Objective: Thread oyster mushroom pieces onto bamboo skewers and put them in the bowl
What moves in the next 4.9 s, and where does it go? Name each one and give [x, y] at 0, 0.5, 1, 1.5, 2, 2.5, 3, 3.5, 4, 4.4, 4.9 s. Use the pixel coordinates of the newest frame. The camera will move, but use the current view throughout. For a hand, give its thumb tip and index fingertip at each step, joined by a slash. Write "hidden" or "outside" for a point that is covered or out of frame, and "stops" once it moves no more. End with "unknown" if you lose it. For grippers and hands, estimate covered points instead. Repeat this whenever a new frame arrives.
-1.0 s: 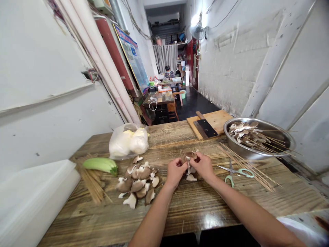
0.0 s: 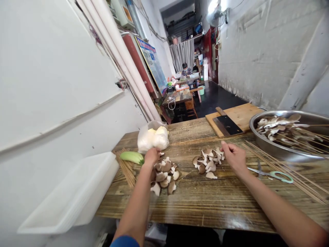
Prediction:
grey-brown oyster mushroom with white stem: [160, 154] [165, 152] [205, 150] [206, 152] [201, 156] [202, 158] [205, 157] hidden hidden hidden hidden
broad brown oyster mushroom: [164, 166] [164, 166] [164, 166] [164, 166] [164, 166] [164, 166] [164, 166] [164, 166] [179, 169] [191, 172] [201, 154]
left hand: [160, 154]/[161, 153] [165, 152]/[165, 151] [201, 165]/[208, 159] [204, 159]/[201, 156] [204, 160]/[203, 160] [204, 163]/[203, 162] [203, 165]/[202, 163] [193, 155]/[193, 153] [170, 169]/[166, 160] [188, 180]/[196, 159] [199, 167]/[189, 150]
right hand: [223, 143]/[221, 152] [214, 150]/[214, 158] [207, 155]/[206, 161] [205, 157]/[206, 161] [204, 162]/[201, 161] [205, 164]/[204, 163] [213, 158]/[214, 161] [220, 149]/[220, 149] [217, 149]/[216, 149] [201, 167]/[197, 164] [206, 156]/[206, 157]

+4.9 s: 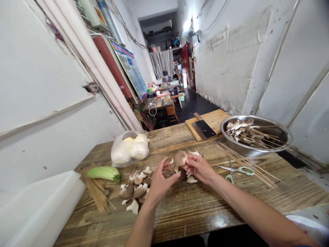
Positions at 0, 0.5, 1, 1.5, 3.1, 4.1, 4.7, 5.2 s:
left hand: [178, 174]/[169, 157] [186, 159]/[186, 158] [185, 164]/[185, 159] [186, 167]/[187, 166] unknown
right hand: [185, 161]/[185, 162] [187, 158]/[186, 156] [186, 164]/[187, 165] [189, 167]/[191, 169] [197, 149]/[201, 157] [185, 162]/[185, 162] stops

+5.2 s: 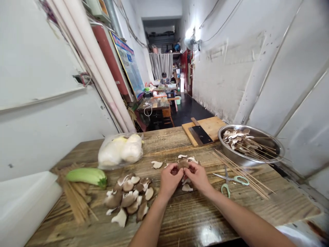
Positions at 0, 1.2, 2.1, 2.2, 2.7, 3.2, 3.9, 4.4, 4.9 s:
small pale oyster mushroom: hidden hidden hidden hidden [148, 182] [183, 165] [182, 172] [181, 170] hidden
left hand: [183, 169]/[183, 166] [185, 173]/[185, 172] [145, 176]/[142, 175] [148, 181]/[141, 181] [152, 184]/[150, 173] [184, 172]/[182, 163] [182, 178]/[183, 176] [181, 171]/[180, 172] [146, 169]/[145, 173]
right hand: [183, 169]/[182, 168] [186, 173]/[187, 174] [197, 157]/[198, 159] [196, 157]/[197, 158] [179, 180]/[177, 184] [184, 167]/[184, 171] [183, 177]/[183, 177] [191, 162]/[191, 166] [188, 164]/[189, 168]

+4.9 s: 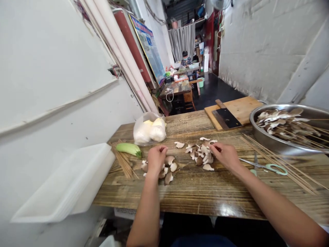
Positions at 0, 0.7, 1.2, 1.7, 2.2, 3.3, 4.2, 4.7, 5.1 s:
large brown oyster mushroom cap: hidden hidden hidden [193, 149] [203, 143] [203, 151] [191, 147] [190, 145] hidden
left hand: [169, 147]/[169, 150] [168, 165]/[164, 156] [168, 156]/[170, 156] [195, 155]/[200, 152] [203, 146]/[202, 143] [203, 154]/[203, 153] [197, 151]/[195, 146] [193, 148]/[193, 143] [174, 148]/[175, 143]
right hand: [210, 145]/[211, 150] [203, 153]/[206, 162] [197, 162]/[202, 170] [201, 151]/[197, 158] [205, 148]/[204, 154] [205, 154]/[208, 157] [219, 140]/[222, 144] [215, 140]/[217, 138] [220, 137]/[219, 139]

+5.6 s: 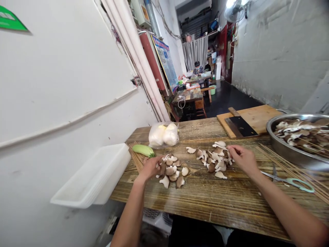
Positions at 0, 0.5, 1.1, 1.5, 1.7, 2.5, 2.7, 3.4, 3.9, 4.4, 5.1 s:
large oyster mushroom with white stem: [160, 165] [181, 146] [217, 152] [217, 154] [218, 155] [219, 155] [232, 152] hidden hidden hidden hidden
thin torn oyster mushroom strip: hidden hidden hidden hidden hidden hidden hidden hidden [213, 158] [202, 161] [206, 162]
left hand: [158, 166]/[165, 158] [181, 148]/[176, 141] [216, 155]/[214, 151] [217, 159]/[217, 158] [218, 160]/[218, 158] [220, 162]/[219, 161] [214, 158]/[214, 158] [199, 151]/[198, 147] [219, 165]/[217, 162] [211, 163]/[206, 164] [208, 160]/[207, 160]
right hand: [228, 148]/[227, 150] [215, 160]/[212, 156] [219, 156]/[218, 157] [218, 158]/[220, 160] [219, 159]/[222, 161] [222, 160]/[224, 162] [227, 154]/[230, 157] [225, 151]/[228, 152] [216, 160]/[218, 163] [321, 187]/[318, 191] unknown

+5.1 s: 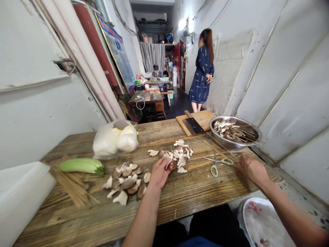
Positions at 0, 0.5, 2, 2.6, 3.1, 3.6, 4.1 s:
thin torn oyster mushroom strip: [169, 161] [161, 158] [157, 157] [177, 153] [177, 156] [176, 156] [179, 159]
bamboo skewer: hidden [211, 170] [215, 165] [200, 185] [200, 186] [200, 187] [201, 189]
left hand: [171, 158]/[170, 159] [162, 160]/[160, 157] [157, 157]/[156, 157] [177, 153]/[176, 154] [179, 155]/[176, 152] [175, 155]/[175, 151] [178, 157]/[177, 155]

